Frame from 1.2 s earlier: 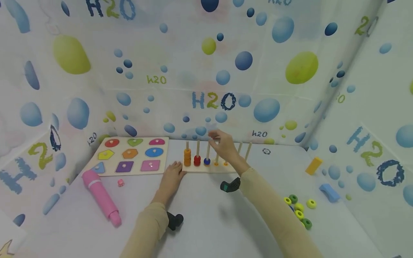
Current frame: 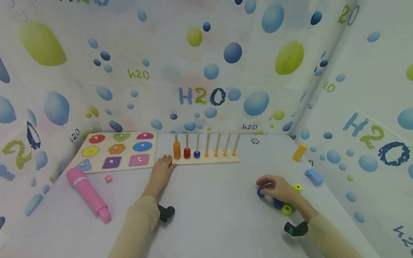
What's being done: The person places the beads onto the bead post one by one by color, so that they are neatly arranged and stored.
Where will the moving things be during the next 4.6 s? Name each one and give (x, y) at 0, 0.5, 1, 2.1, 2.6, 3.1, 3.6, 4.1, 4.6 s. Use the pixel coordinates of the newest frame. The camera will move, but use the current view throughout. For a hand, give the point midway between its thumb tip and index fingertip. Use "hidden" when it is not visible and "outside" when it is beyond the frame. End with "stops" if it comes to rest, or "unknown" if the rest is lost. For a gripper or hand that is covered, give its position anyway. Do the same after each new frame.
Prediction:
blue bead: (261, 192) (260, 191) (245, 175) (202, 132) (198, 134) (197, 152) stops
right hand: (253, 186) (253, 190) (239, 174) (195, 131) (193, 130) (206, 146) (243, 167) (275, 189) (272, 205)

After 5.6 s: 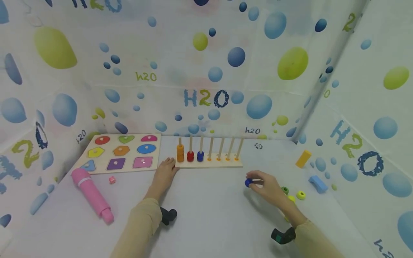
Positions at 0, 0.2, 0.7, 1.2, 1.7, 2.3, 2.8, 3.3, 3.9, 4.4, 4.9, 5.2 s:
blue bead: (248, 182) (233, 168) (209, 139) (204, 135) (201, 151) stops
blue bead: (279, 201) (279, 201) (279, 201) (279, 201) (279, 201) (279, 201) (279, 201) (279, 201) (279, 202) (263, 187) (229, 164) (215, 149)
right hand: (242, 179) (228, 166) (204, 136) (197, 132) (200, 133) (227, 161) (256, 179) (275, 191) (274, 200) (257, 186) (224, 163) (210, 147)

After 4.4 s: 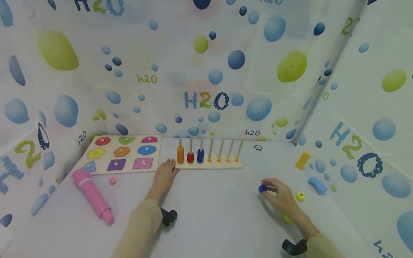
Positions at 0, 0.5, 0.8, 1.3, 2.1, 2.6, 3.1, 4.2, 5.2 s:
blue bead: (263, 188) (229, 165) (215, 150) (206, 137) (202, 148) stops
yellow bead: (300, 196) (300, 196) (300, 196) (300, 196) (300, 196) (300, 196) hidden (281, 179) (218, 140)
right hand: (257, 187) (224, 164) (210, 148) (200, 135) (204, 142) (236, 161) (277, 178) (274, 176) (212, 138)

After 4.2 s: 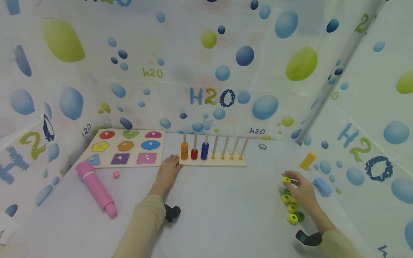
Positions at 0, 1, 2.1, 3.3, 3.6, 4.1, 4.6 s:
yellow bead: (286, 180) (223, 138) (214, 157) stops
yellow bead: (297, 202) (297, 202) (297, 202) (297, 201) (297, 200) (296, 199) (274, 180)
right hand: (279, 176) (216, 136) (217, 149) (291, 192) (294, 197) (290, 195) (268, 178)

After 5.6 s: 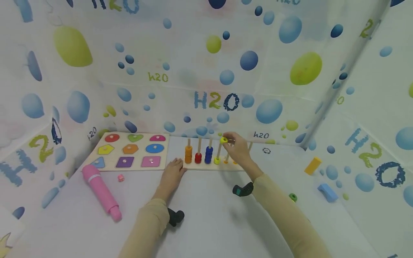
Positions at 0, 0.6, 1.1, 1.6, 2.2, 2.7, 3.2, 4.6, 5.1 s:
yellow bead: (224, 140) (218, 157) stops
yellow bead: (292, 203) (292, 203) (292, 203) (292, 203) (292, 203) (291, 202) (278, 195) (222, 137) (219, 153)
right hand: (218, 139) (218, 136) (226, 153) (251, 173) (280, 190) (288, 199) (273, 191) (218, 136) (220, 139)

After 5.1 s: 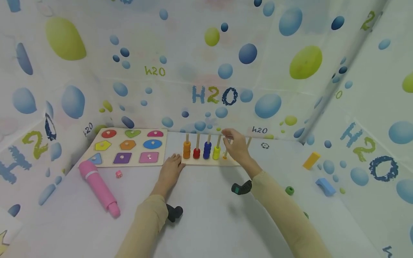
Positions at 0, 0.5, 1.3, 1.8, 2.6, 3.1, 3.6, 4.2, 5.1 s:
yellow bead: (294, 208) (294, 208) (294, 208) (295, 207) (287, 195) (248, 165) (228, 136) (220, 133) (219, 145)
right hand: (219, 135) (232, 159) (276, 187) (288, 203) (281, 191) (243, 162) (222, 133) (216, 130) (230, 144)

